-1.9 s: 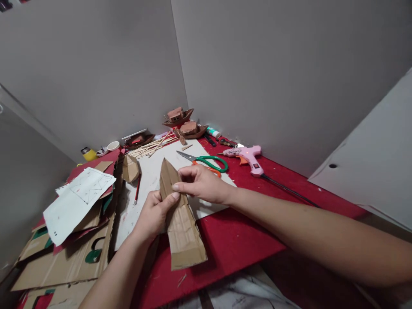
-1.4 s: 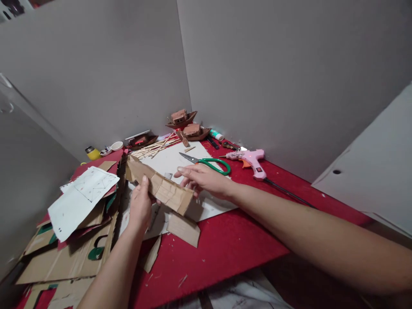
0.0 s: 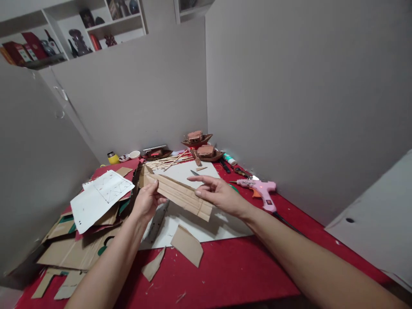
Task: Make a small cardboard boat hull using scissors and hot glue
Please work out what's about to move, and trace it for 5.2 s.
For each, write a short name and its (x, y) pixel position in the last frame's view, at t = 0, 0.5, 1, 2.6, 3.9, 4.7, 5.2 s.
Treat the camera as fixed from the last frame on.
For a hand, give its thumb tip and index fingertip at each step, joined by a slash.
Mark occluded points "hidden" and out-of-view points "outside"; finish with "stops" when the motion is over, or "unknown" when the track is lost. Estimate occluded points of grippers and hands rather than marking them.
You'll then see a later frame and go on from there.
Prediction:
long pointed cardboard hull piece: (180, 195) (177, 182) (200, 163) (213, 170) (175, 206) (173, 208) (187, 217)
clear plastic ruler: (158, 222) (158, 222) (163, 208) (196, 238) (169, 202) (168, 196) (166, 204)
left hand: (161, 178)/(164, 185) (154, 176)/(158, 179) (168, 213)/(160, 209) (183, 226)/(187, 232) (172, 205)/(164, 202) (171, 202)/(168, 202) (171, 213)/(167, 219)
right hand: (194, 193)/(186, 181) (196, 187)/(191, 177) (221, 158)/(224, 161) (228, 163)/(229, 164) (245, 159)/(242, 161) (248, 159)/(248, 162) (214, 180)/(216, 184)

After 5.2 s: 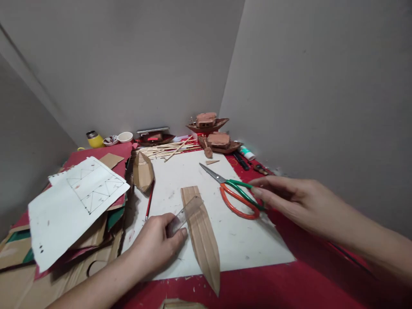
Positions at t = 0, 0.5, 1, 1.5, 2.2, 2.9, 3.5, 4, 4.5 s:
clear plastic ruler: (178, 221) (204, 257) (200, 248) (186, 216) (188, 206) (181, 201) (183, 197) stops
red pencil: (149, 201) (149, 201) (143, 198) (188, 179) (237, 168) (254, 181) (249, 184) (244, 183) (237, 178)
left hand: (184, 230)/(178, 239) (209, 276)/(194, 265) (192, 250)/(189, 258) (183, 225)/(187, 211) (190, 213)/(196, 216) (181, 201)/(183, 197) (183, 203)/(184, 188) stops
right hand: (255, 191)/(249, 192) (175, 192)/(167, 193) (151, 199)/(148, 198) (185, 182)/(185, 188) (223, 152)/(209, 145) (238, 175)/(225, 186) (227, 181)/(224, 188) (223, 186)/(224, 194) (231, 190)/(228, 177)

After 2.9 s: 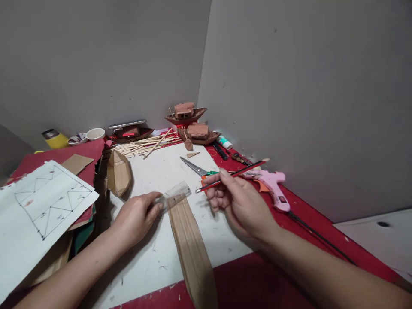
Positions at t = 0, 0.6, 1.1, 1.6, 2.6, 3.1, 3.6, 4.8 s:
red pencil: (232, 175) (227, 178) (223, 177) (216, 173) (211, 279) (208, 195) (208, 197) (226, 195)
left hand: (161, 203)/(163, 198) (164, 205)/(165, 188) (161, 206)/(164, 191) stops
right hand: (216, 171)/(204, 183) (206, 177)/(204, 185) (202, 183)/(204, 191) (210, 187)/(206, 172) outside (187, 197)/(190, 201) (186, 197)/(186, 202) (195, 192)/(196, 192)

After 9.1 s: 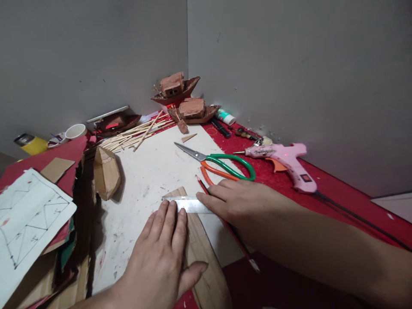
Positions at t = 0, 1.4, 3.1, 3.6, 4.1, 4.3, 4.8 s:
clear plastic ruler: (192, 205) (190, 198) (192, 199) (194, 196) (199, 216) (196, 221) (196, 225)
red pencil: (227, 225) (212, 178) (225, 187) (230, 206) (227, 247) (219, 254) (217, 253)
right hand: (220, 211)/(202, 210) (184, 182)/(181, 188) (189, 184)/(180, 183) (208, 199)/(204, 196) (224, 221)/(212, 223) (222, 236)/(202, 229) (204, 238)/(199, 228)

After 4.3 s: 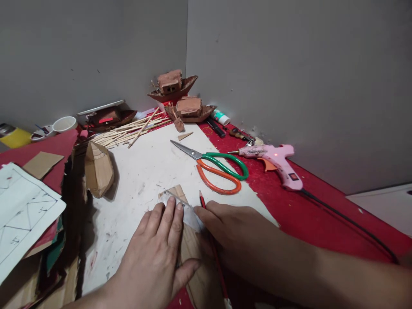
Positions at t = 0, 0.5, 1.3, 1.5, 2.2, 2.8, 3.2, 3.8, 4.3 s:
clear plastic ruler: (192, 218) (192, 222) (196, 225) (195, 225) (193, 223) (194, 223) (194, 224) (194, 222) (191, 233)
red pencil: (214, 251) (212, 249) (241, 173) (219, 176) (209, 183) (205, 183) (217, 185) (241, 188) (230, 207)
right hand: (217, 232)/(198, 227) (200, 235)/(194, 225) (198, 176)/(195, 191) (191, 180)/(186, 183) (184, 187)/(181, 191) (183, 186)/(181, 193) unknown

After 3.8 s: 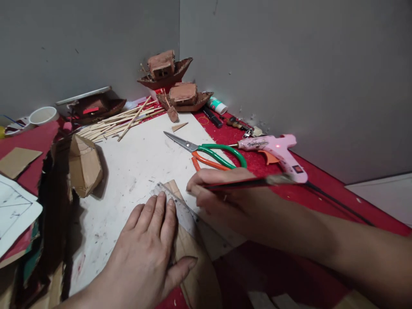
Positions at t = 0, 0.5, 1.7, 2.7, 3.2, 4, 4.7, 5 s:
clear plastic ruler: (188, 220) (185, 232) (150, 195) (150, 200) stops
red pencil: (239, 184) (226, 204) (219, 206) (207, 224) (201, 204) (192, 175) (202, 174) (202, 179)
left hand: (191, 255)/(175, 205) (181, 243)/(170, 205) (153, 207)/(146, 218) (155, 216)/(155, 185) (154, 218)/(153, 184) (150, 217)/(154, 188) (154, 223)/(154, 187) (155, 224)/(155, 188)
right hand: (198, 188)/(214, 204) (194, 191)/(199, 202) (186, 190)/(180, 195) (186, 214)/(182, 223) unknown

